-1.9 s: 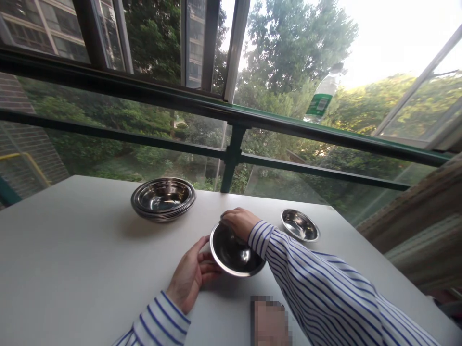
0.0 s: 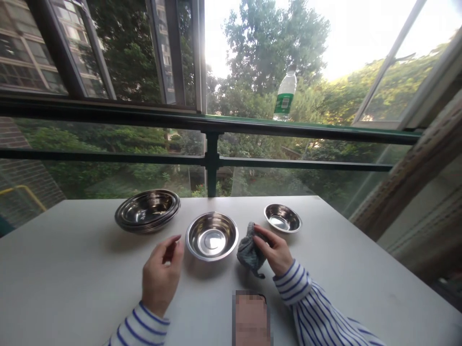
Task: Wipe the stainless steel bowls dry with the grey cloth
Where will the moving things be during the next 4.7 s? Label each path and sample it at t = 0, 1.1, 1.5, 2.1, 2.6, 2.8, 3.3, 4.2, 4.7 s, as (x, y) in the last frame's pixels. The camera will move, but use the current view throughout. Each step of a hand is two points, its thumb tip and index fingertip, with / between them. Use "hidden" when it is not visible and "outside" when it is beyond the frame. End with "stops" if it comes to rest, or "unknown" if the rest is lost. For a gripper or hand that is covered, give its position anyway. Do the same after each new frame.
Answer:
grey cloth: (250, 252) (249, 255) (243, 245) (253, 240) (262, 264) (252, 249) (237, 226) (227, 234) (241, 245)
left hand: (188, 247)/(181, 237) (234, 235)/(234, 230) (218, 222)/(216, 217) (223, 241)/(219, 245) (255, 254)/(260, 249) (243, 240)/(247, 239) (228, 214)/(232, 209) (220, 226)/(225, 218) (235, 232)/(235, 219)
right hand: (254, 237)/(252, 228) (263, 236)/(256, 229) (273, 227)/(268, 221) (288, 220)/(283, 213) (273, 207)/(266, 200) (275, 204)/(267, 197) (242, 264)/(229, 257) (254, 236)/(240, 242) (246, 249)/(242, 211)

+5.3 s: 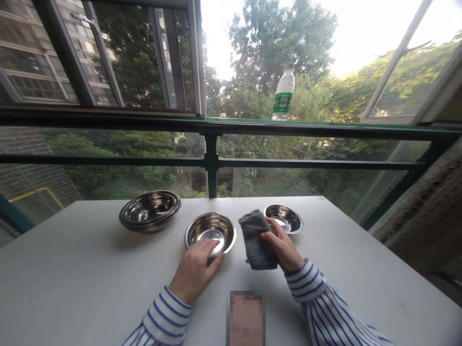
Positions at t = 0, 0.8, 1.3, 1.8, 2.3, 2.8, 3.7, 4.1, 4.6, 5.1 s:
stainless steel bowl: (210, 235) (209, 231) (215, 230) (216, 218) (208, 211) (210, 213) (211, 214) (214, 215) (216, 215) (221, 221)
grey cloth: (257, 240) (260, 245) (257, 246) (248, 213) (215, 217) (216, 222) (215, 224) (220, 225) (221, 225) (227, 212)
left hand: (222, 255)/(221, 243) (215, 241)/(217, 233) (213, 217)/(215, 219) (214, 204)/(216, 203) (207, 200)/(210, 200) (211, 203)/(214, 204) (210, 204)/(214, 205) (213, 206)/(217, 206) (215, 206)/(219, 205) (222, 209)/(227, 205)
right hand: (260, 232)/(258, 219) (264, 225)/(257, 226) (259, 225)/(253, 221) (251, 203)/(251, 191) (220, 236)/(212, 217) (221, 238)/(208, 230) (223, 241)/(211, 231) (221, 248)/(212, 239) (223, 246)/(213, 237) (235, 229)/(224, 216)

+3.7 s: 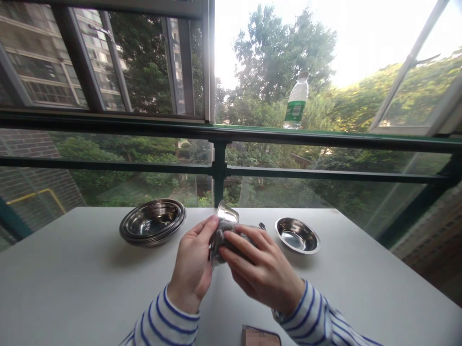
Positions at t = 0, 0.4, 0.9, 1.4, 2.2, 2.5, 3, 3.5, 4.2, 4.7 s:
stainless steel bowl: (224, 232) (228, 233) (230, 233) (236, 241) (240, 242) (234, 241) (237, 243) (233, 241) (232, 235) (236, 243)
grey cloth: (226, 241) (231, 242) (232, 242) (239, 228) (247, 222) (233, 240) (241, 229) (240, 228) (231, 237) (240, 231)
left hand: (221, 218)/(225, 219) (224, 220)/(228, 220) (227, 221)/(231, 219) (235, 225)/(239, 219) (240, 227)/(245, 222) (236, 225)/(241, 219) (239, 227)/(244, 223) (233, 224)/(237, 221) (228, 221)/(234, 218) (236, 226)/(240, 221)
right hand: (235, 261)/(222, 249) (233, 270)/(222, 259) (236, 268)/(224, 256) (249, 248)/(237, 232) (257, 237)/(246, 225) (246, 255)/(234, 241) (252, 246)/(239, 232) (249, 246)/(238, 231) (240, 255)/(228, 243) (248, 250)/(235, 236)

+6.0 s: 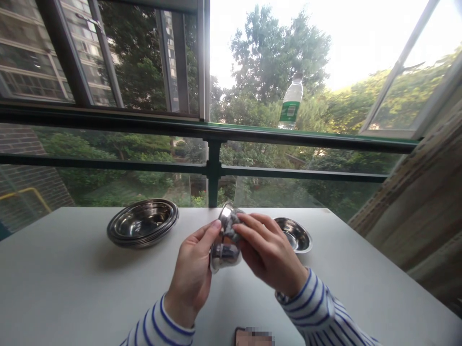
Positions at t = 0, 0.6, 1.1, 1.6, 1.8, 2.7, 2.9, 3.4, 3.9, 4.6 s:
stainless steel bowl: (226, 240) (229, 239) (237, 245) (235, 246) (229, 244) (237, 245) (232, 247) (231, 241) (228, 243) (224, 239)
grey cloth: (232, 227) (228, 239) (247, 223) (245, 223) (235, 231) (263, 250) (240, 237) (244, 226) (240, 227) (227, 238)
left hand: (222, 223)/(228, 221) (231, 227)/(236, 221) (235, 231)/(242, 227) (233, 230)/(240, 230) (230, 228)/(236, 226) (236, 233)/(242, 229) (233, 230)/(241, 227) (229, 226)/(236, 224) (225, 224)/(230, 224) (224, 224)/(230, 221)
right hand: (242, 246)/(232, 231) (244, 252)/(231, 241) (255, 233)/(244, 222) (251, 234)/(239, 219) (244, 248)/(230, 228) (254, 227)/(245, 216) (244, 250)/(235, 239) (249, 236)/(239, 223) (245, 240)/(235, 225) (238, 252)/(224, 236)

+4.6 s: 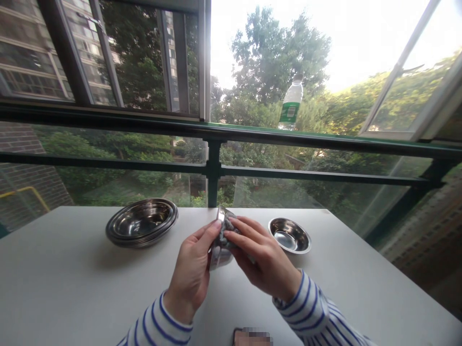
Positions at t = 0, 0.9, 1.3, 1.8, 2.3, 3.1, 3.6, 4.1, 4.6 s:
stainless steel bowl: (223, 239) (224, 236) (234, 244) (239, 245) (229, 244) (220, 230) (227, 235) (224, 231) (222, 229)
grey cloth: (226, 238) (224, 235) (242, 224) (258, 238) (233, 232) (220, 237) (230, 233) (222, 241) (222, 243)
left hand: (223, 224)/(229, 221) (222, 223)/(228, 218) (232, 229)/(242, 228) (235, 232)/(245, 232) (228, 226)/(237, 224) (216, 222)/(221, 216) stops
right hand: (237, 252)/(223, 236) (237, 253)/(224, 241) (250, 237)/(240, 226) (256, 228)/(247, 218) (244, 249)/(230, 237) (230, 258)/(219, 238) (235, 253)/(225, 233) (231, 260)/(219, 243) (228, 266)/(215, 257)

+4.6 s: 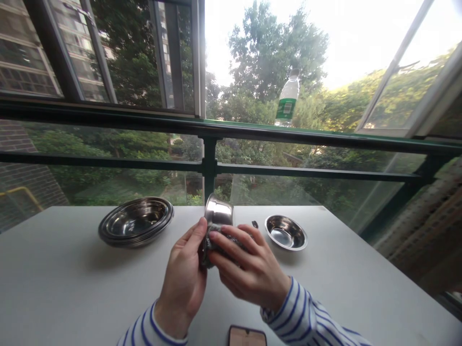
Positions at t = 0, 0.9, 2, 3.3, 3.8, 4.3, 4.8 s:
stainless steel bowl: (217, 228) (223, 239) (220, 232) (222, 232) (224, 245) stops
grey cloth: (217, 241) (224, 234) (217, 242) (216, 246) (227, 233) (223, 245) (223, 243)
left hand: (211, 223)/(216, 215) (215, 222)/(220, 213) (215, 223)/(221, 217) (216, 221)/(224, 222) (223, 227)/(231, 234) (222, 224)/(231, 222) (220, 224)/(231, 223)
right hand: (223, 265)/(210, 256) (229, 254)/(220, 236) (223, 272)/(211, 259) (226, 267)/(214, 258) (234, 253)/(225, 237) (233, 267)/(219, 252) (234, 265)/(220, 250)

